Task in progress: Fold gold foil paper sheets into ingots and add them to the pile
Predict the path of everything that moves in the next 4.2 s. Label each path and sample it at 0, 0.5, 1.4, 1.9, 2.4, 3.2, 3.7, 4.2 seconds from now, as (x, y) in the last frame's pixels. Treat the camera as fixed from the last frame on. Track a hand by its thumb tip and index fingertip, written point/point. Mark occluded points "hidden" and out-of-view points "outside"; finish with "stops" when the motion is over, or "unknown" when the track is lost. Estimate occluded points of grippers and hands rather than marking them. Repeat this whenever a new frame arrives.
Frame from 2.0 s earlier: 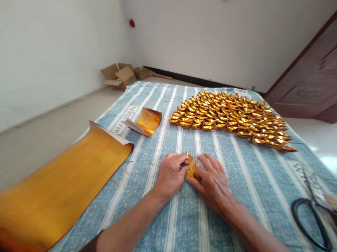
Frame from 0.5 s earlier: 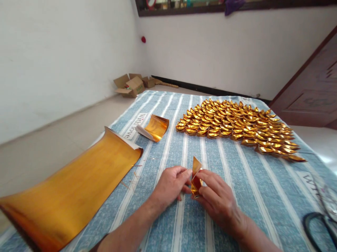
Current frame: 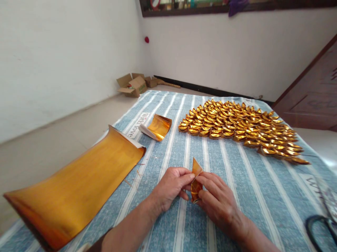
small folded gold foil piece: (196, 180) (194, 175) (198, 173) (200, 173) (200, 173) (200, 172) (201, 173) (203, 173)
left hand: (199, 175)/(199, 180) (195, 172)/(196, 174) (199, 174)/(201, 176) (200, 176)/(202, 179) (202, 178)/(203, 181) (199, 176)/(202, 177) (200, 177)/(205, 176) (198, 173)/(203, 169)
right hand: (199, 194)/(197, 199) (202, 192)/(196, 191) (203, 182)/(204, 189) (201, 183)/(204, 189) (201, 184)/(200, 188) (204, 183)/(201, 184) (204, 179)/(202, 183) (204, 172)/(201, 171)

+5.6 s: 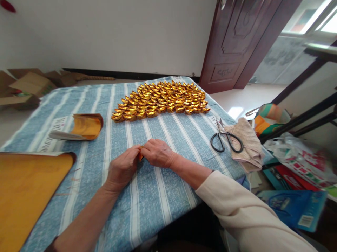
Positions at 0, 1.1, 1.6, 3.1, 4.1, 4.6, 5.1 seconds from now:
left hand: (139, 154)/(143, 149) (136, 161)/(145, 157) (137, 161)/(142, 155) (137, 164)/(140, 154) (135, 158)/(139, 155) stops
right hand: (143, 153)/(144, 154) (144, 161)/(148, 163) (144, 163)/(145, 165) (143, 160)/(145, 163) (142, 160)/(147, 163) (143, 158)/(145, 160) (139, 159)/(142, 159)

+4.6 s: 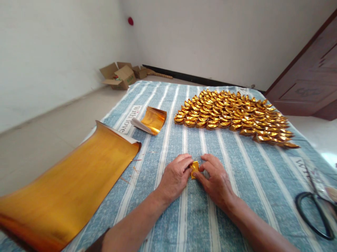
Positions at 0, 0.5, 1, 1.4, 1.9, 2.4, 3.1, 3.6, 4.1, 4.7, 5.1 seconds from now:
small folded gold foil piece: (194, 169) (195, 169) (194, 168) (195, 169) (194, 169) (196, 162) (196, 157) (194, 153) stops
left hand: (192, 167)/(197, 165) (190, 168)/(197, 165) (189, 169)/(197, 165) (188, 167)/(196, 165) (188, 169)/(192, 165) (197, 165)/(193, 158) (198, 163)/(197, 155) (196, 159)/(193, 152) (196, 158)/(191, 151) (195, 159)/(192, 153) (196, 160)/(193, 154)
right hand: (197, 171)/(199, 174) (195, 171)/(196, 172) (191, 173)/(196, 173) (190, 178)/(198, 174) (195, 173)/(199, 173) (192, 168)/(199, 165) (195, 160)/(198, 160) (193, 155)/(196, 152) (193, 155)/(195, 151) (193, 156)/(196, 156) (193, 157)/(196, 157)

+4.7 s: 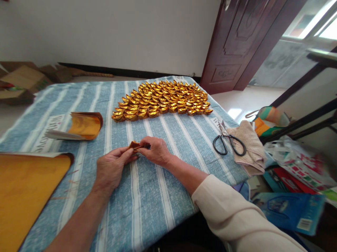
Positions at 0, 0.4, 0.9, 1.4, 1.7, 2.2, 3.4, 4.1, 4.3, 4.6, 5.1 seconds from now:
left hand: (135, 151)/(134, 147) (136, 151)/(134, 148) (136, 151)/(134, 147) (135, 151)/(135, 147) (134, 150)/(134, 147) (133, 151)/(135, 149) (131, 152)/(137, 152) (135, 154)/(138, 153) (134, 154)/(136, 154) (131, 154)/(135, 153) (130, 153)/(136, 151)
right hand: (136, 149)/(139, 148) (135, 150)/(140, 149) (136, 150)/(140, 150) (136, 151)/(141, 152) (136, 152)/(142, 153) (135, 152)/(141, 154) (136, 154)/(139, 158) (136, 156)/(137, 159) (135, 158)/(135, 157) (134, 158)/(134, 152) (134, 156)/(134, 152)

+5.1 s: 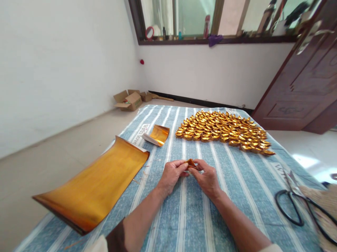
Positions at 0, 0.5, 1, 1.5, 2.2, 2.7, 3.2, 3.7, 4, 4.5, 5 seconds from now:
left hand: (191, 164)/(192, 163) (189, 163)/(189, 162) (189, 165)/(187, 168) (188, 164)/(186, 166) (187, 164)/(190, 164) (185, 165)/(187, 164) (182, 164)/(185, 162) (184, 165)/(188, 162) (185, 165)/(189, 162) stops
right hand: (191, 167)/(191, 163) (189, 169)/(191, 163) (189, 170)/(189, 165) (190, 169)/(190, 164) (189, 169)/(190, 163) (188, 171)/(190, 163) (189, 171)/(188, 165) (191, 171)/(187, 168) (191, 171)/(188, 173) (191, 171)/(187, 168) (190, 172)/(186, 172)

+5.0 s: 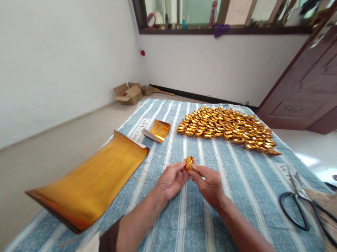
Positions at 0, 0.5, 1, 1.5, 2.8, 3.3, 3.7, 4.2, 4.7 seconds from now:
small folded gold foil piece: (189, 164) (188, 163) (189, 163) (188, 162) (189, 163) (190, 164) (189, 163) (191, 163) (194, 173)
left hand: (187, 163)/(191, 160) (186, 163)/(191, 161) (187, 163)/(191, 161) (182, 159)/(190, 160) (189, 167)/(189, 165) (191, 167)/(190, 166) (190, 166)/(189, 165) (190, 165)/(191, 164) (192, 169)/(193, 167)
right hand: (192, 171)/(187, 171) (191, 172)/(188, 163) (192, 172)/(188, 161) (194, 169)/(189, 163) (194, 170)/(190, 164) (194, 170)/(189, 171) (194, 169)/(191, 169) (197, 168)/(194, 169) (200, 173)/(200, 182)

